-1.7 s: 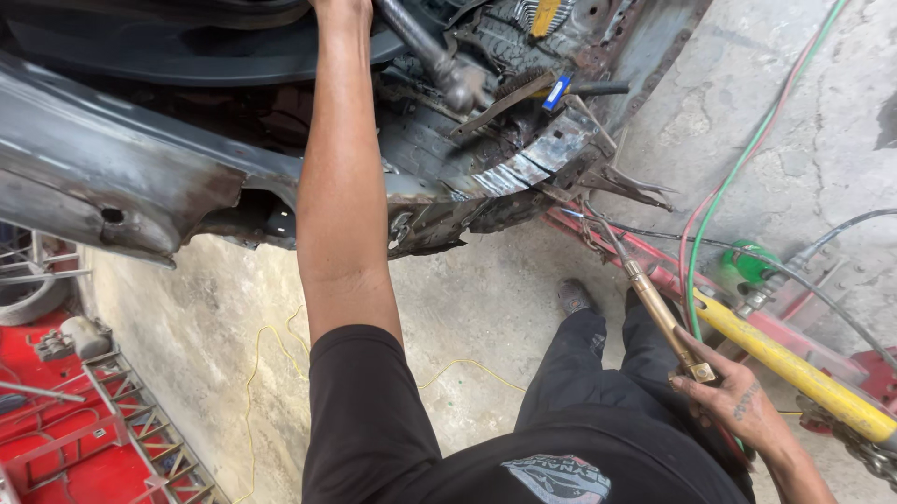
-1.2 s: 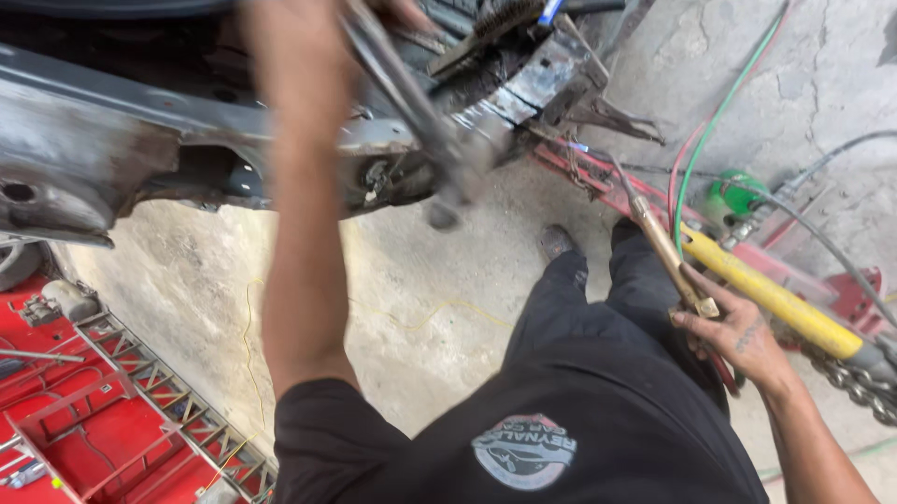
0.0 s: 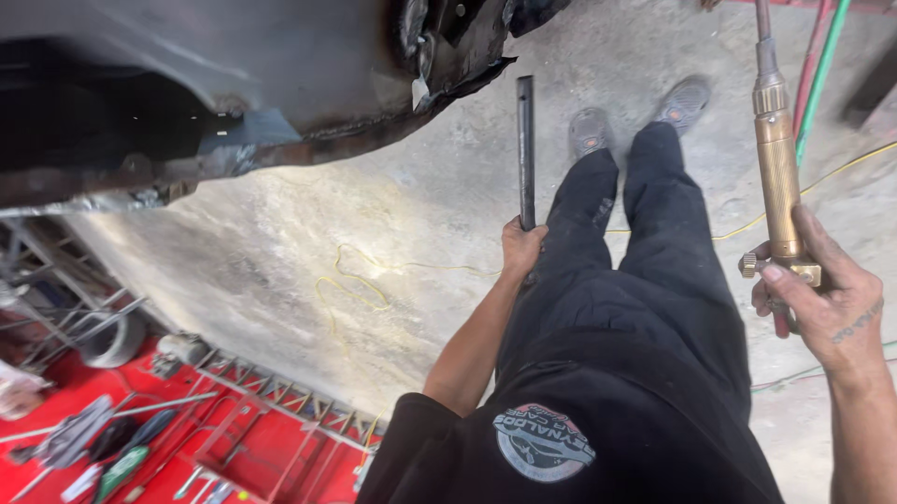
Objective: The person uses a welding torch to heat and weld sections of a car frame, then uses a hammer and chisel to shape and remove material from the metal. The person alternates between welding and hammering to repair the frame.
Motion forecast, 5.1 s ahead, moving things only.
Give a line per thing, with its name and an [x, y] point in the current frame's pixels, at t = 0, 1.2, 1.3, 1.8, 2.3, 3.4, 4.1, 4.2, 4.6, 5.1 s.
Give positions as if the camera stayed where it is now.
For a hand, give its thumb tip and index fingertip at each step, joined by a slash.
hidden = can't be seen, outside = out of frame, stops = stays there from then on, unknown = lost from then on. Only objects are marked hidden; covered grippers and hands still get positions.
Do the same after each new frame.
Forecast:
brass welding torch: [778, 168] [670, 213] [662, 209] [653, 213] [643, 234] [644, 242] [641, 243] [641, 244] [635, 247] [630, 255]
ball-peen hammer with metal handle: [527, 189] [517, 214] [517, 212] [517, 220] [512, 210] stops
left hand: [547, 226]/[541, 232] [545, 237]/[529, 244] [547, 239]/[531, 245] [550, 242]/[541, 251] [552, 242]/[543, 252] stops
right hand: [765, 270]/[800, 206] [722, 316]/[714, 244] [725, 312]/[712, 241] [722, 307]/[699, 244] [719, 319]/[693, 259] [724, 349]/[699, 286] [720, 347]/[696, 283] [720, 346]/[696, 282] [714, 342]/[691, 277] [705, 350]/[685, 284]

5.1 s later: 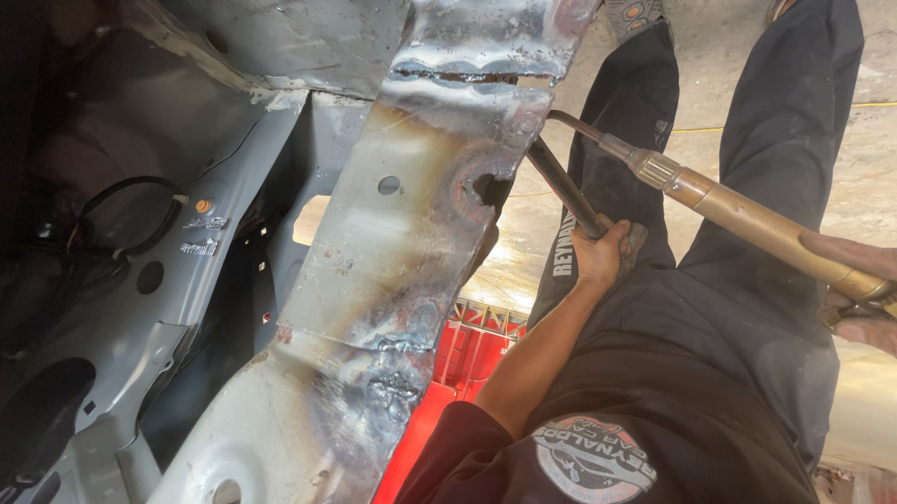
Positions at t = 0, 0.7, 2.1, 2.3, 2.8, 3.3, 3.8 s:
right hand: [824, 325]/[803, 246] [854, 312]/[826, 240] [835, 306]/[817, 240] [827, 310]/[810, 245] [817, 313]/[805, 249] [813, 309]/[803, 246] [807, 304]/[798, 243]

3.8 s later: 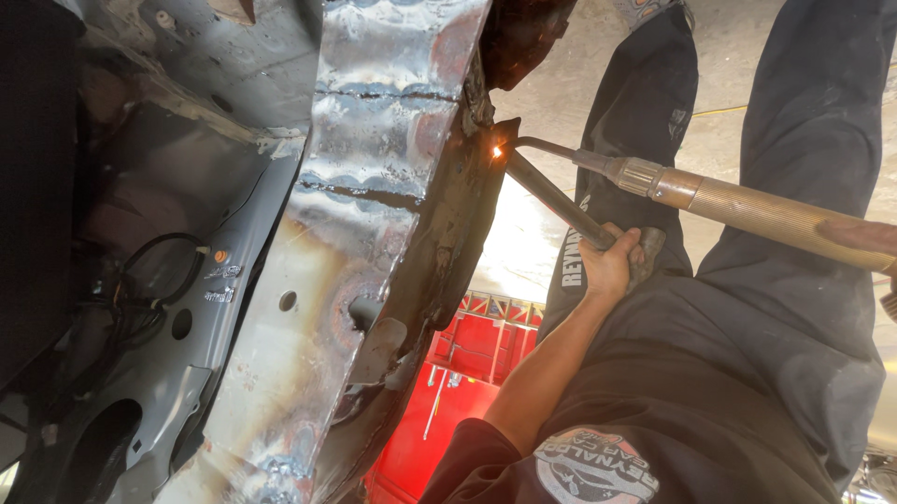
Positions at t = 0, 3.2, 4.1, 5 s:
brass welding torch: [729, 204] outside hidden outside
ball-peen hammer with metal handle: [561, 204] [594, 172] hidden hidden
left hand: [635, 229]/[627, 247] [654, 214]/[644, 239] unknown
right hand: [835, 298]/[823, 230] outside outside outside

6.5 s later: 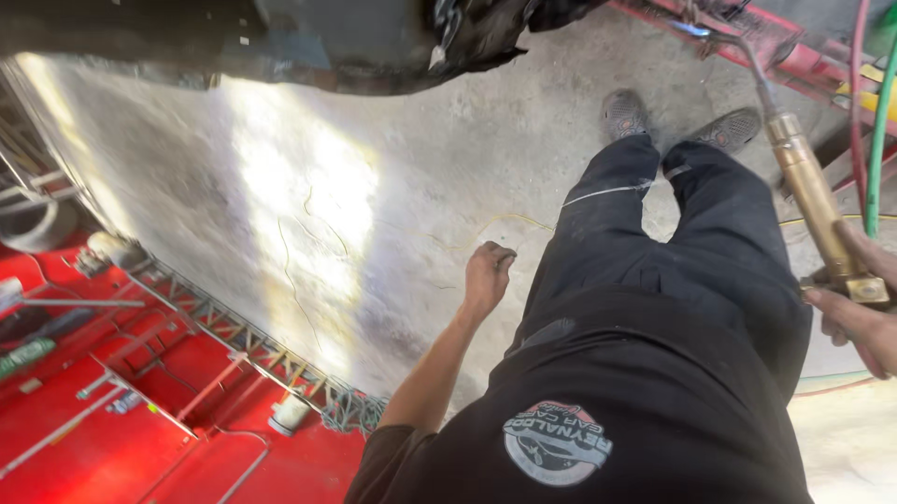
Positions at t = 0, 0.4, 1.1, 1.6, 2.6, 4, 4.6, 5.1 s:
brass welding torch: [803, 179] [734, 121] [741, 88] [771, 51] [646, 41] [672, 75] [645, 71] [626, 71]
thin bent filler wire: [589, 196] [572, 139] [584, 138] [674, 127] [620, 67] [575, 72] [608, 72] [605, 63]
left hand: [512, 258]/[515, 254] [549, 227]/[551, 223] [583, 215]/[588, 216] [700, 137]/[712, 134] [700, 126]/[713, 120] [724, 136]/[740, 133] [703, 139]/[718, 140] [695, 124]/[713, 132]
right hand: [811, 294]/[840, 231] [769, 226]/[775, 152] [814, 186]/[801, 113] [851, 169]/[846, 86] [715, 105]/[683, 47] [769, 155]/[737, 90] [738, 160]/[705, 86] [717, 156]/[684, 85]

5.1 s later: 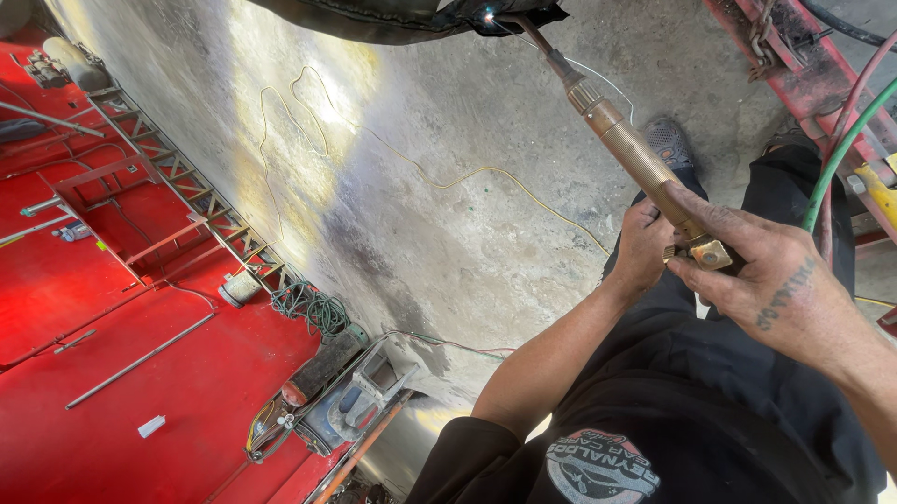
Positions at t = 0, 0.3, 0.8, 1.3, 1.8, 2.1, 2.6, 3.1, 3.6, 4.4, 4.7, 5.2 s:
thin bent filler wire: [625, 97] [625, 94] [628, 99] [625, 99] [624, 99] [625, 102] [624, 107] [618, 112] stops
right hand: [671, 270]/[674, 186] [673, 272]/[672, 187] [668, 271]/[671, 189] [667, 271]/[669, 189] [671, 274]/[676, 192] [671, 272]/[681, 195] [675, 268]/[684, 200] [676, 278]/[677, 205] [675, 277]/[676, 207] [680, 276]/[683, 207] [677, 282]/[673, 200] [674, 282]/[674, 203]

